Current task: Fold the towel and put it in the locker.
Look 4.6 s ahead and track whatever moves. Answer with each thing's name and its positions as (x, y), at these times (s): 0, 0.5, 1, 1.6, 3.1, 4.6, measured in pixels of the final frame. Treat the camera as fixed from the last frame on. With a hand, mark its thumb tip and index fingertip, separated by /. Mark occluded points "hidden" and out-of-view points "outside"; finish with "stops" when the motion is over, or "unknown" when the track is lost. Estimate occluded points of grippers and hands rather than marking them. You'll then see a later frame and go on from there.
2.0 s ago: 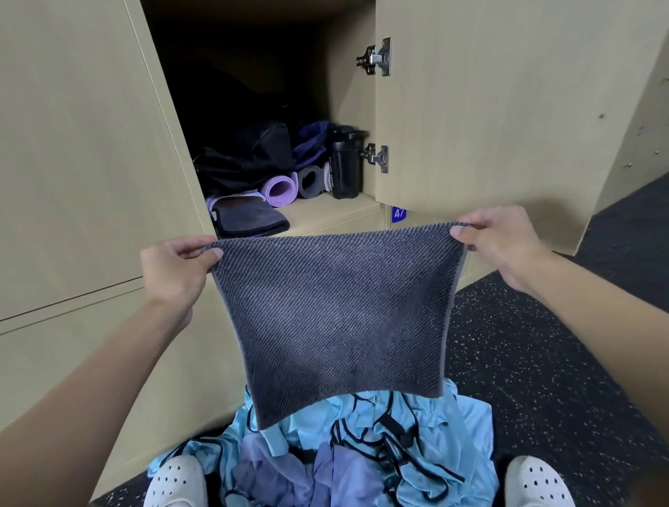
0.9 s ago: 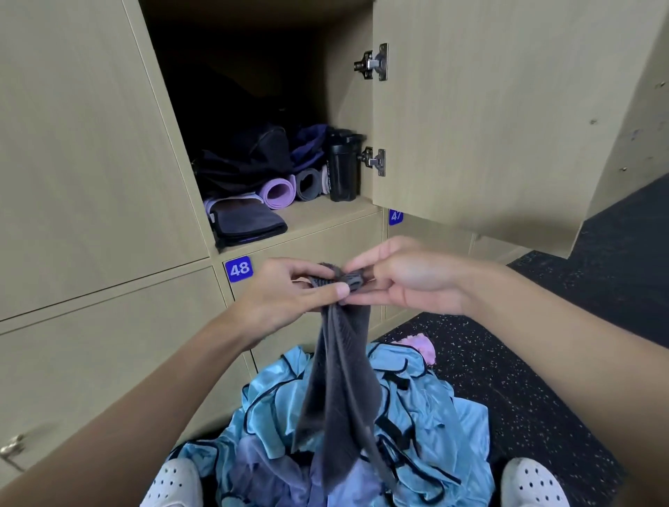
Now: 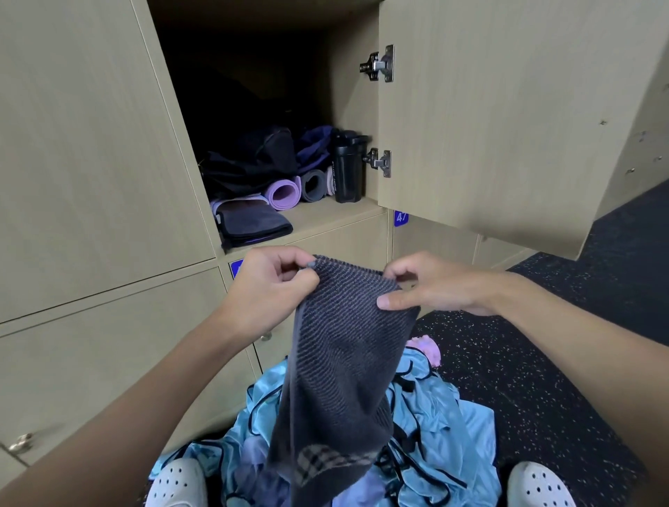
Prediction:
dark gray towel with plaid band: (343, 371) (336, 329) (349, 358) (356, 311) (354, 285) (318, 240)
left hand: (314, 272)/(320, 275) (292, 259)/(303, 264) (277, 253)/(285, 262) (330, 278)/(285, 225) (297, 236)/(296, 235) (275, 213)/(275, 219)
right hand: (376, 309)/(379, 303) (388, 305)/(396, 301) (378, 268)/(405, 272) (373, 230)/(406, 188) (378, 240)/(391, 217) (346, 214)/(348, 201)

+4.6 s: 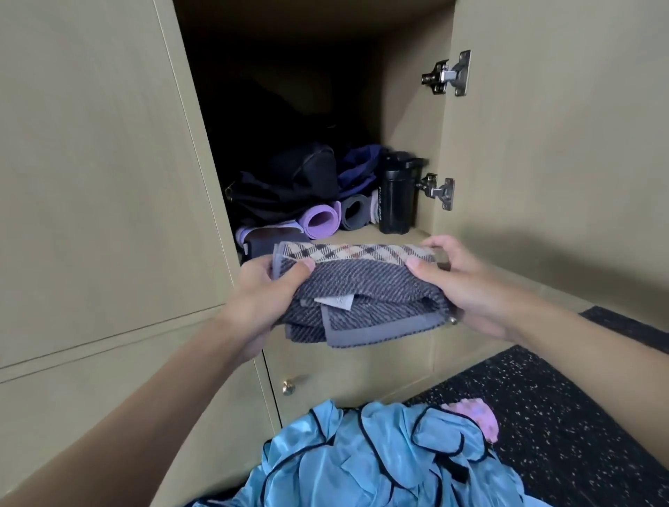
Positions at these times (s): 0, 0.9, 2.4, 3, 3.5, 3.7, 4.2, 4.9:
dark gray towel with plaid band: (361, 293) (302, 234) (287, 242) stops
periwinkle blue towel: hidden hidden hidden outside outside (404, 423) (411, 431) (417, 395)
left hand: (310, 262)/(310, 268) (300, 240)/(278, 219) outside outside (390, 399)/(376, 411) (378, 291)/(392, 304) (401, 335)/(365, 321) (386, 324)/(377, 294)
right hand: (404, 269)/(405, 249) (313, 242)/(317, 216) outside outside (402, 332)/(404, 340) (396, 316)/(404, 287) (421, 272)/(427, 276) (411, 285)/(381, 292)

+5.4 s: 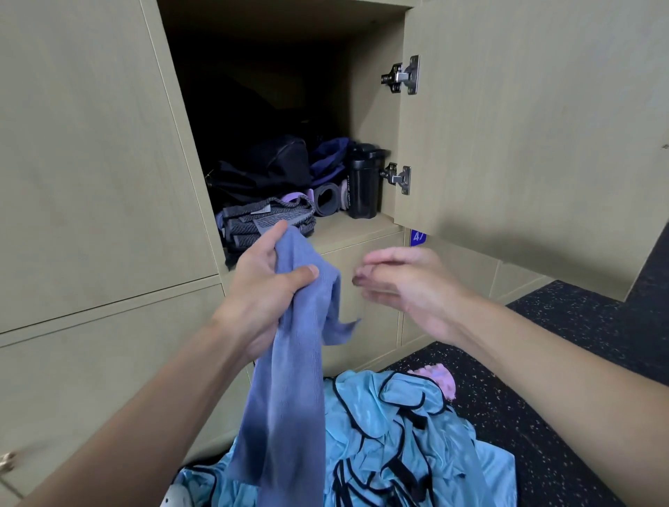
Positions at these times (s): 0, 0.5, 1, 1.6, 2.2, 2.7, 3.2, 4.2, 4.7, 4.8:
periwinkle blue towel: (293, 361) (331, 366) (288, 359) (335, 331) (347, 332) (341, 354) (357, 337) (334, 323) (331, 333) (331, 334)
left hand: (315, 271)/(285, 220) (311, 260)/(300, 216) (296, 255)/(280, 212) (321, 255)/(317, 273) (285, 264)/(264, 235) (316, 275)/(304, 224) (298, 271)/(305, 253) (227, 260)/(236, 246) (228, 259)/(234, 248) (226, 259)/(231, 251)
right hand: (361, 275)/(361, 265) (326, 314)/(325, 321) (309, 333)/(303, 313) (339, 267)/(345, 260) (371, 251)/(378, 260) (316, 298)/(326, 247) (358, 269)/(359, 243) (435, 250)/(431, 239) (436, 262)/(423, 262) (440, 253)/(431, 263)

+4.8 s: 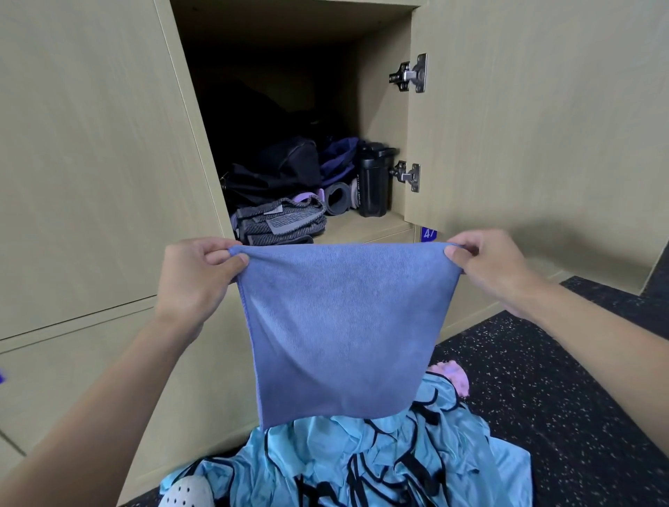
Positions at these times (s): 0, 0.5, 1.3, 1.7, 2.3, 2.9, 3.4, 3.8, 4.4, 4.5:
periwinkle blue towel: (343, 327) (354, 316) (357, 367) (340, 356) (354, 324) (350, 308) (351, 302) (364, 295) (347, 292) (343, 287)
left hand: (242, 257)/(246, 250) (251, 252)/(254, 244) (352, 298)/(362, 273) (311, 284)/(329, 286) (313, 250)/(282, 225) (317, 270)/(310, 241) (301, 264)/(312, 266) (327, 257)/(289, 214) (320, 293)/(308, 245) (316, 286)/(310, 251)
right hand: (449, 249)/(441, 259) (447, 227)/(441, 228) (373, 283)/(346, 280) (370, 310)/(356, 293) (358, 274)/(377, 207) (369, 280)/(381, 217) (369, 274)/(376, 263) (382, 227)/(401, 204) (369, 301)/(356, 258) (365, 296)/(356, 263)

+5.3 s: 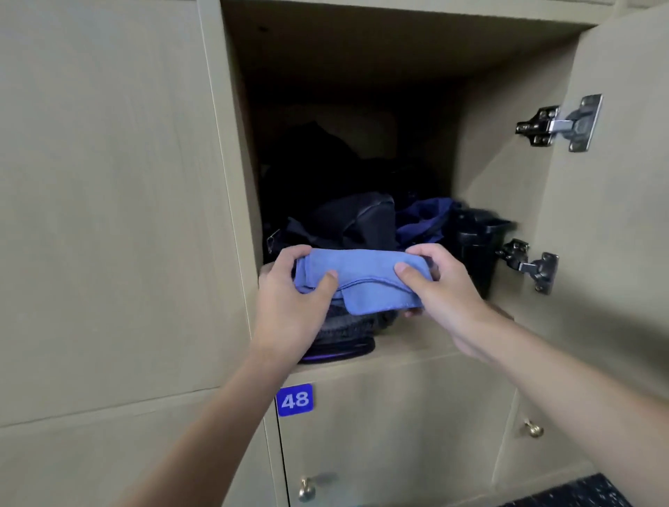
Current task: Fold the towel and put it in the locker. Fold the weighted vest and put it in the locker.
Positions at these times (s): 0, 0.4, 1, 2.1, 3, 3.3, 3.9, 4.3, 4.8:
periwinkle blue towel: (361, 278) (337, 287) (335, 276) (322, 283) stops
left hand: (330, 267)/(315, 245) (313, 282)/(297, 268) (327, 285)/(311, 268) (364, 335)/(360, 317) outside outside outside (517, 494)/outside (525, 482)/outside
right hand: (399, 262)/(402, 253) (341, 279)/(347, 266) (335, 290)/(339, 265) (401, 359)/(404, 336) outside outside outside outside/(519, 505) outside

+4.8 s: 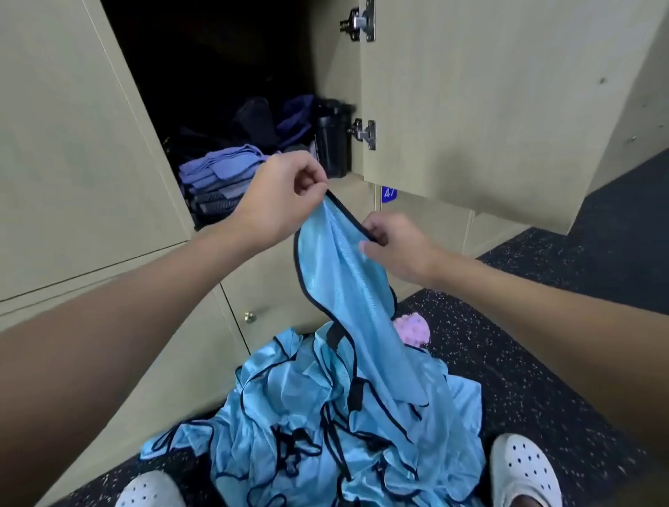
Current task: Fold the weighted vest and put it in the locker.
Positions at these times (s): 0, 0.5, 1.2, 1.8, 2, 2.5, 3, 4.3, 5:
light blue vest with black trim: (361, 314) (351, 395) (364, 400) (353, 359) (335, 343) (330, 360) (326, 345) (317, 325) (305, 330)
left hand: (318, 186)/(324, 189) (296, 328)/(299, 328) (399, 459)/(392, 463) (327, 283)/(328, 290) (321, 247)/(315, 230) (325, 261)/(326, 268) (301, 228)/(305, 237) (270, 182)/(259, 191) (267, 180)/(280, 190)
right hand: (361, 244)/(365, 246) (368, 344)/(361, 344) (418, 450)/(413, 449) (371, 287)/(380, 289) (342, 225)/(347, 225) (322, 227)/(324, 226) (316, 260)/(326, 255) (322, 212)/(311, 206) (295, 215)/(300, 236)

